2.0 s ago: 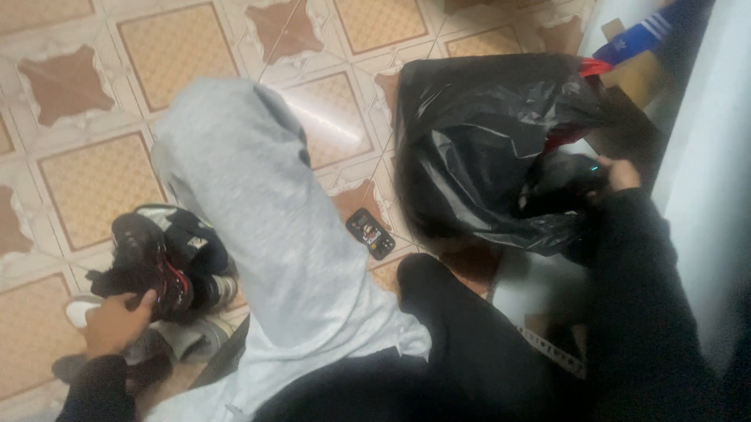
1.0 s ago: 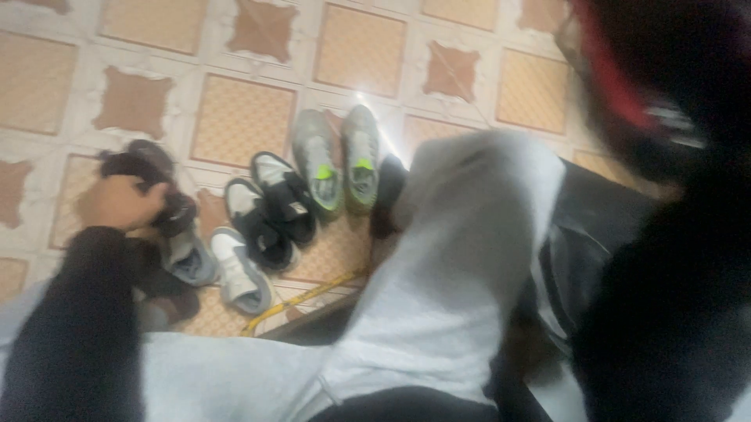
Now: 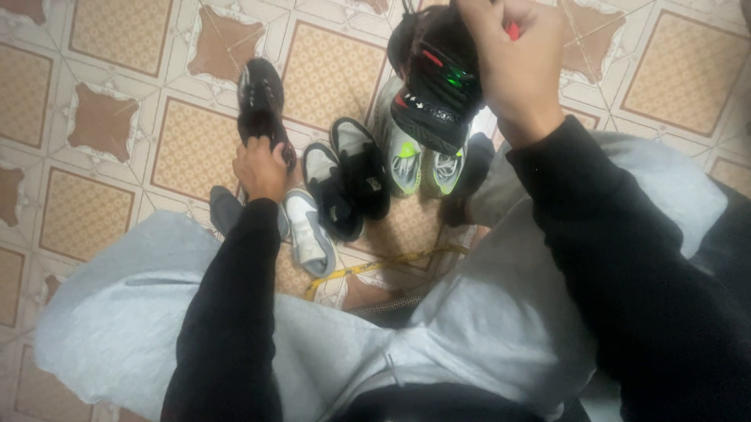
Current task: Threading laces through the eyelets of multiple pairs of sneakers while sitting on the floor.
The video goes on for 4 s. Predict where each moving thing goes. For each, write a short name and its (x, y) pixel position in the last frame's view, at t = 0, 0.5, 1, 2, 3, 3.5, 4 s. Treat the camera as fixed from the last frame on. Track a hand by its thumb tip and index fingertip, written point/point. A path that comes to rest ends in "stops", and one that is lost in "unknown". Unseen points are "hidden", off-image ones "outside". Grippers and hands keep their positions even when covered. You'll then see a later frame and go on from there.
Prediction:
black sneaker with red accents: (263, 111) (268, 127) stops
black sneaker with red accents: (437, 80) (437, 58) (297, 238) (263, 191) (327, 153) (306, 173) (316, 178)
left hand: (279, 145)/(268, 144) (230, 88)/(234, 92) (191, 244)/(192, 250) (312, 260)/(296, 230) (340, 267)/(337, 249) (337, 274)/(330, 255) (339, 285)/(332, 263)
right hand: outside/(499, 51) (368, 38)/(363, 61) (238, 254)/(221, 252) (279, 197)/(284, 159) (379, 131)/(410, 134) (416, 161)/(434, 162) (347, 183)/(350, 172)

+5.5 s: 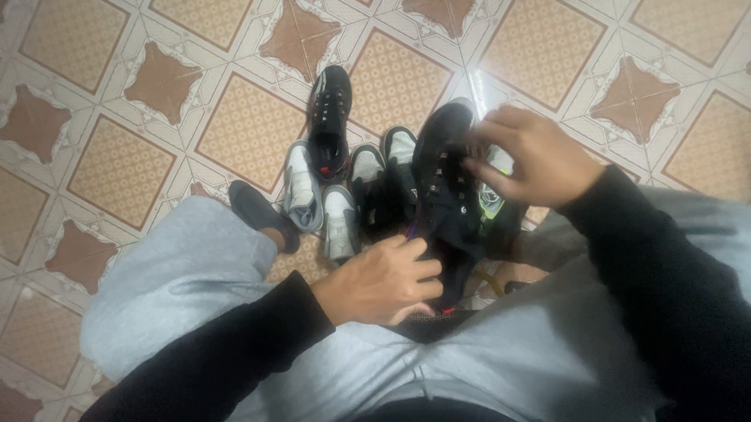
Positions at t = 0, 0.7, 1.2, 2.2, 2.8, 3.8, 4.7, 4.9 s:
black sneaker with red accents: (446, 199) (431, 183) (434, 176) (432, 207) (423, 209) (413, 203) (421, 192) (427, 199)
left hand: (429, 314)/(430, 291) (431, 300)/(427, 280) (423, 293)/(433, 273) (426, 219)/(421, 218) (400, 215)/(404, 224) (412, 227)/(427, 215) (390, 218)/(395, 213) (395, 218)/(397, 214)
right hand: (466, 168)/(470, 146) (455, 203)/(459, 192) (457, 189)/(461, 196) (450, 211)/(451, 211) (439, 217)/(442, 218) (411, 233)/(413, 232) (418, 227)/(427, 229) (413, 216)/(428, 232)

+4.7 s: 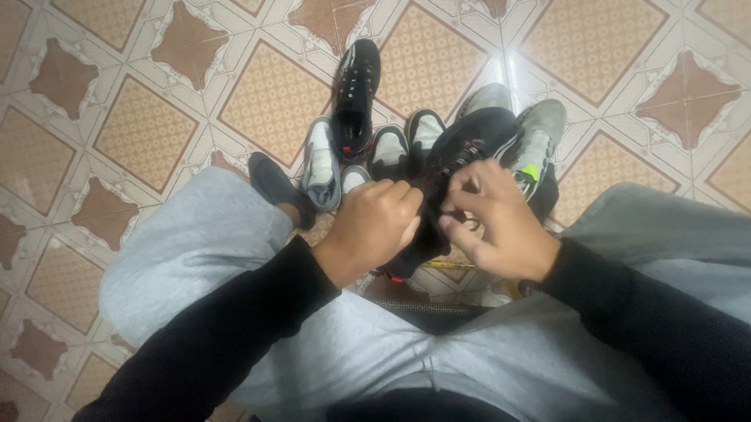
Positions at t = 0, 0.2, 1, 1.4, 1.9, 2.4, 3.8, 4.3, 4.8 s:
black sneaker with red accents: (446, 182) (452, 189) (437, 200) (422, 183) (435, 191) (436, 204) (410, 231) (404, 241) (414, 246)
left hand: (411, 206)/(416, 201) (416, 207)/(418, 203) (381, 186)/(392, 181) (372, 180)/(370, 177) (394, 189)/(400, 192) (398, 197)/(405, 187) (377, 199)/(386, 200) (390, 212)/(390, 213) (400, 212)/(403, 204)
right hand: (440, 219)/(449, 221) (436, 206)/(449, 224) (451, 254)/(437, 259) (454, 332)/(471, 340) (441, 209)/(439, 211) (452, 228)/(455, 236) (428, 258)/(437, 252) (419, 262)/(424, 257) (426, 257)/(426, 263)

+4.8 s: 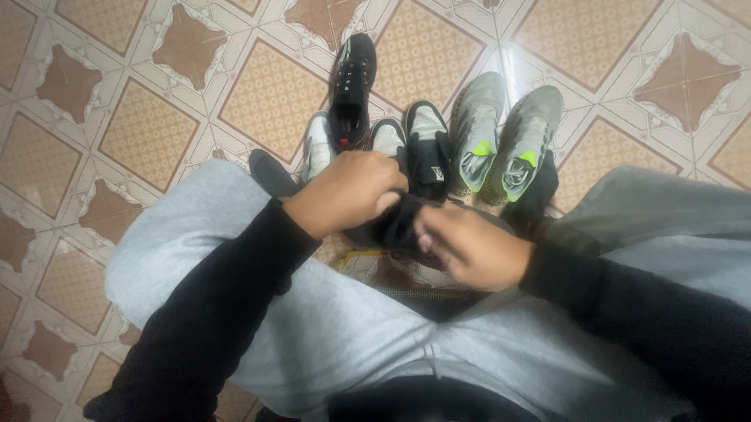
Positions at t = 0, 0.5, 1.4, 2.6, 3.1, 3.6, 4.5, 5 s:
black sneaker with red accents: (411, 229) (437, 181) (460, 189) (356, 154) (313, 206) (294, 224) (375, 208) (414, 214)
left hand: (396, 195)/(399, 188) (413, 190)/(410, 186) (431, 211)/(419, 202) (315, 163)/(326, 159) (307, 219)/(288, 221) (289, 218)/(274, 213) (360, 190)/(379, 192) (394, 202)/(415, 208)
right hand: (422, 238)/(423, 245) (466, 171)/(464, 173) (491, 126)/(524, 111) (317, 140)/(322, 128) (424, 132)/(414, 124) (330, 180)/(331, 162) (391, 181)/(405, 178) (458, 183)/(448, 182)

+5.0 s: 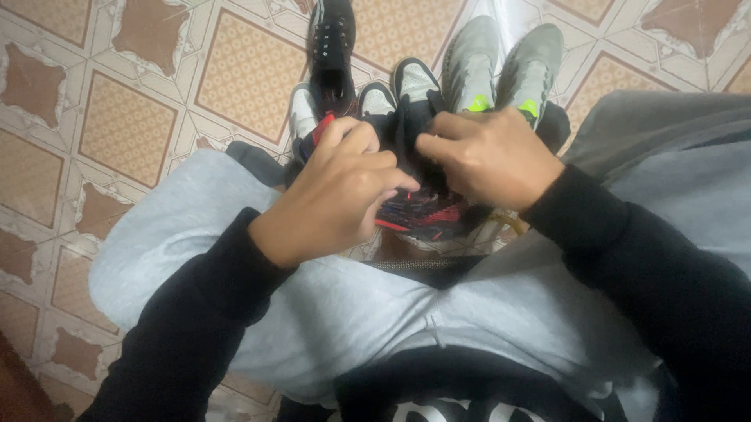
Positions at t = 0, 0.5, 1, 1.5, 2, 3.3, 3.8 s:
black sneaker with red accents: (411, 193) (426, 194) (396, 133) (413, 165) (426, 178) (419, 158) (402, 131)
left hand: (388, 185)/(411, 188) (382, 190)/(428, 199) (362, 158)/(408, 154) (409, 202)/(435, 202) (373, 165)/(389, 189) (375, 179)/(372, 188) (357, 132)/(344, 147)
right hand: (456, 154)/(444, 154) (534, 63)/(534, 66) (463, 269)/(454, 271) (473, 153)/(460, 143) (459, 189)/(464, 191) (478, 149)/(504, 144) (548, 43)/(532, 86)

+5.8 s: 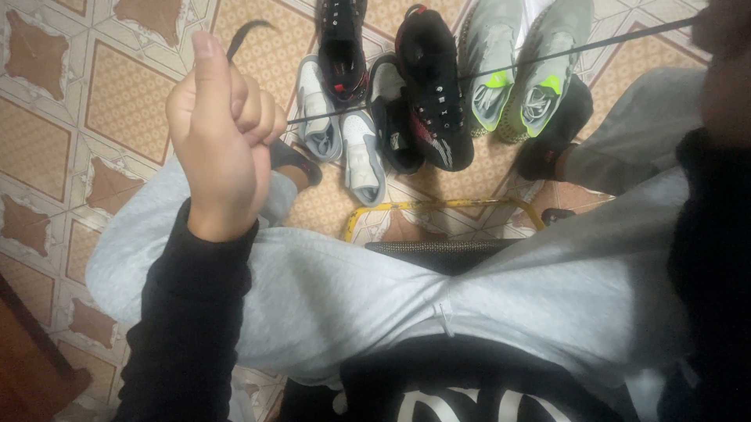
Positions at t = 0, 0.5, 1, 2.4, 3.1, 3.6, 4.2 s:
black sneaker with red accents: (434, 91) (430, 85) (430, 85) (451, 77) (444, 94) (422, 112) (441, 98)
left hand: (196, 39)/(223, 121) (306, 71)/(273, 120) (380, 121)/(356, 100) (428, 78)/(431, 78) (425, 69)/(418, 72) (422, 78)/(401, 102) (318, 61)/(299, 91)

